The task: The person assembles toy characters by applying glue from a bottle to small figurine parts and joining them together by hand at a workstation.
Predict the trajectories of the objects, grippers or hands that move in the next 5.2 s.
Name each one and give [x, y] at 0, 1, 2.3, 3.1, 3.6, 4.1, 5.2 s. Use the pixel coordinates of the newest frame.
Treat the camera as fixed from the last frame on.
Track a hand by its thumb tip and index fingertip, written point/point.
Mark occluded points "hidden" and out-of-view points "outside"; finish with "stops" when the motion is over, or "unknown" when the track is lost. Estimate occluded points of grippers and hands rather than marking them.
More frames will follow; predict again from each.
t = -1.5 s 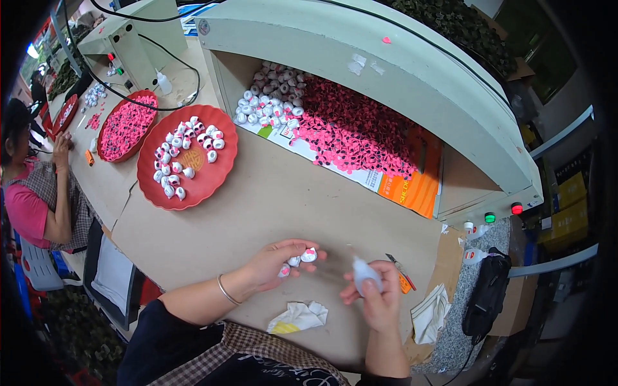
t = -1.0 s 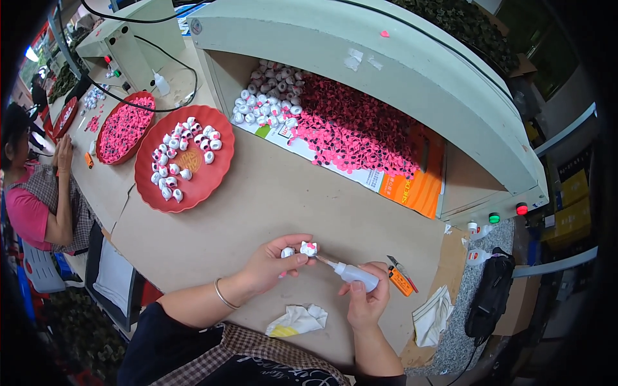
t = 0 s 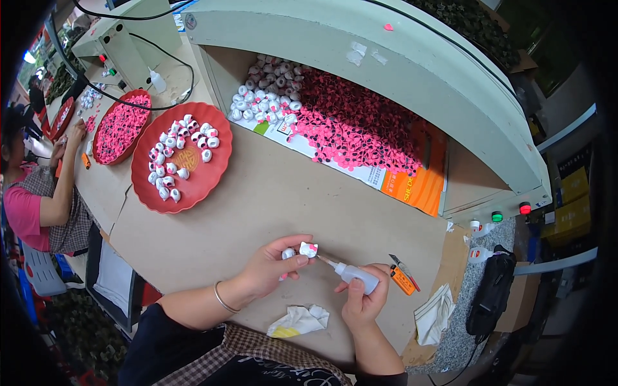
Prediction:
small translucent glue bottle: [357, 278] [356, 279] [352, 279] [372, 269] [403, 184] [405, 170] [360, 274]
white figurine head with pink bow: [308, 249] [309, 249] [312, 254] [311, 255] [308, 250] [310, 253] [320, 282]
white figurine head with pink bow: [288, 254] [288, 254] [290, 259] [289, 259] [288, 255] [289, 255] [300, 280]
left hand: [303, 258]/[309, 239] [304, 259]/[310, 238] [309, 265]/[317, 244] [308, 265]/[316, 244] [304, 260]/[310, 243] [306, 262]/[314, 244] [312, 290]/[326, 275]
right hand: [355, 279]/[360, 270] [352, 280]/[359, 272] [350, 282]/[355, 271] [373, 274]/[380, 263] [395, 179]/[397, 177] [396, 169]/[404, 163] [339, 280]/[336, 274]

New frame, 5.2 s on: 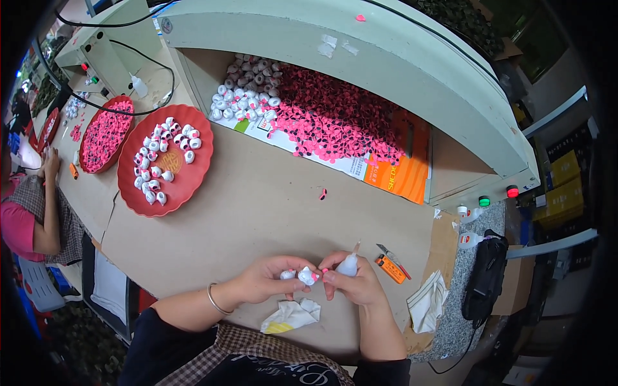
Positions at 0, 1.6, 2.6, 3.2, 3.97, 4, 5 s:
small translucent glue bottle: [348, 265] [333, 270] [329, 271] [328, 269] [325, 211] [324, 210] [352, 277]
white figurine head with pink bow: [308, 276] [304, 260] [306, 260] [305, 258] [253, 223] [251, 221] hidden
white figurine head with pink bow: [288, 275] [284, 261] [285, 260] [281, 259] [238, 236] [240, 238] [299, 243]
small pink and black toy part: [324, 272] [310, 262] [310, 262] [310, 261] hidden hidden hidden
left hand: [301, 284]/[314, 269] [298, 268]/[308, 250] [298, 266]/[307, 251] [295, 264]/[306, 250] [239, 207]/[251, 201] [244, 210]/[256, 204] [294, 248]/[306, 234]
right hand: [327, 273]/[324, 267] [312, 265]/[314, 256] [307, 268]/[310, 259] [308, 265]/[312, 256] [332, 212]/[332, 199] [331, 210]/[329, 197] [322, 265]/[326, 241]

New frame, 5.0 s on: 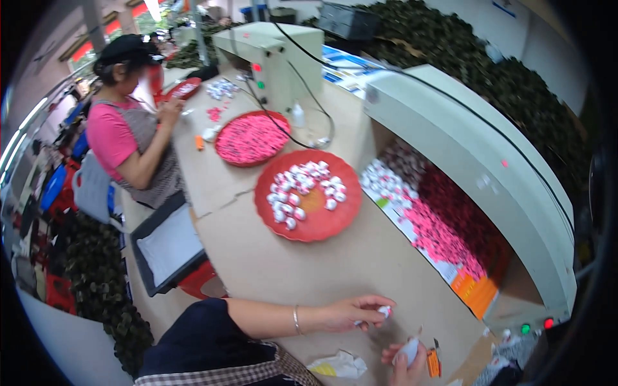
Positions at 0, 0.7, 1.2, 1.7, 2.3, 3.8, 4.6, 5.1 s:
small translucent glue bottle: [409, 351] [393, 360] [368, 366] [372, 365] [365, 359] [356, 356] [356, 356] [370, 347]
white figurine head with pink bow: [384, 311] [360, 324] [342, 332] [343, 308] hidden hidden hidden hidden
white and yellow cloth: [338, 366] [349, 362] [364, 350] [370, 325] [380, 355] stops
orange lighter: [434, 363] [434, 363] [434, 363] [434, 363] [434, 363] [400, 342] [411, 341] [431, 360]
left hand: [380, 313]/[392, 306] [336, 359]/[345, 351] [355, 341]/[359, 339] [358, 315]/[362, 310] [374, 354]/[387, 349] [372, 349]/[376, 351] [372, 349]/[376, 351] [383, 336]/[390, 336]
right hand: [395, 333]/[403, 318] [387, 363]/[396, 350] [360, 370]/[364, 358] [364, 370]/[365, 357] [368, 367]/[382, 354] [405, 340]/[392, 348] [410, 344]/[403, 346] [381, 359]/[389, 343]

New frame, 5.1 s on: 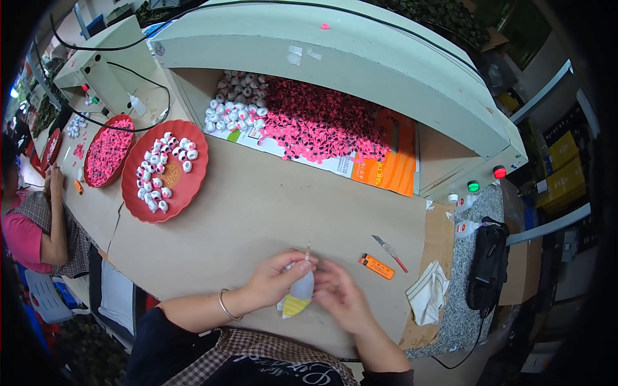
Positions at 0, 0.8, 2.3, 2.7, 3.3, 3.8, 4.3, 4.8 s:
small translucent glue bottle: [302, 283] [336, 256] [333, 262] stops
left hand: [306, 266]/[316, 262] [285, 251]/[293, 236] [282, 251]/[286, 233] [282, 250]/[288, 234] [284, 250]/[290, 233] [284, 250]/[289, 233] [284, 252]/[287, 233] [288, 254]/[293, 235]
right hand: [320, 291]/[320, 269] [335, 265]/[340, 253] [334, 266]/[339, 256] [333, 266]/[338, 257] [328, 267]/[333, 257] [328, 269]/[334, 258] [331, 268]/[339, 258] [335, 268]/[339, 258]

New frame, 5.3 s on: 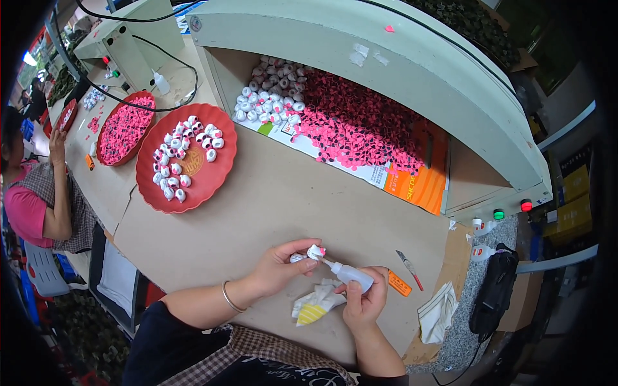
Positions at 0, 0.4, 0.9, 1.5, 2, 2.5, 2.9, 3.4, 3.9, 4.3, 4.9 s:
small translucent glue bottle: [353, 277] [355, 280] [405, 245] [389, 191] [351, 280] [349, 276] [347, 276] [347, 271] stops
white figurine head with pink bow: [316, 252] [314, 251] [315, 253] [319, 253] [323, 264] stops
small pink and black toy part: hidden hidden hidden [399, 175] [325, 273] [326, 267] stops
left hand: [313, 263]/[320, 242] [311, 261]/[318, 240] [312, 264]/[320, 243] [314, 265]/[323, 243] [316, 274]/[326, 254] [315, 272]/[325, 253] [313, 273]/[325, 254] [311, 270]/[324, 251] [312, 269]/[325, 249] [312, 271]/[325, 253] [310, 270]/[323, 254]
right hand: [353, 280]/[357, 271] [354, 283]/[359, 273] [394, 247]/[401, 239] [389, 191]/[393, 186] [328, 277]/[333, 273] [327, 271]/[332, 262] [325, 273]/[329, 267] [324, 269]/[330, 265] [324, 270]/[327, 258] [323, 272]/[328, 262] [323, 271]/[325, 263]

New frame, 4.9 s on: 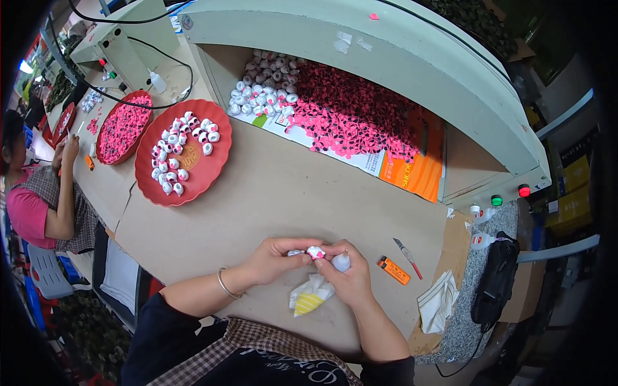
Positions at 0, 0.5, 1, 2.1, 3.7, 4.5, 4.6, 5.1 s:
small translucent glue bottle: [341, 262] [358, 256] [352, 248] [343, 255] [385, 237] [372, 249] [386, 266] [359, 263]
white figurine head with pink bow: [316, 252] [234, 174] hidden hidden hidden hidden hidden hidden
white figurine head with pink bow: [295, 253] [238, 203] [276, 152] hidden hidden hidden hidden hidden
left hand: [307, 260]/[320, 243] [238, 189]/[247, 176] [288, 156]/[290, 147] [307, 65]/[304, 59] [325, 196]/[334, 180] [305, 242]/[318, 238] [307, 244]/[321, 234] [303, 246]/[312, 227]
right hand: [320, 260]/[323, 252] [338, 252]/[344, 237] [339, 250]/[343, 235] [331, 257]/[334, 243] [374, 237]/[385, 221] [366, 256]/[373, 241] [389, 269]/[391, 257] [359, 268]/[364, 255]

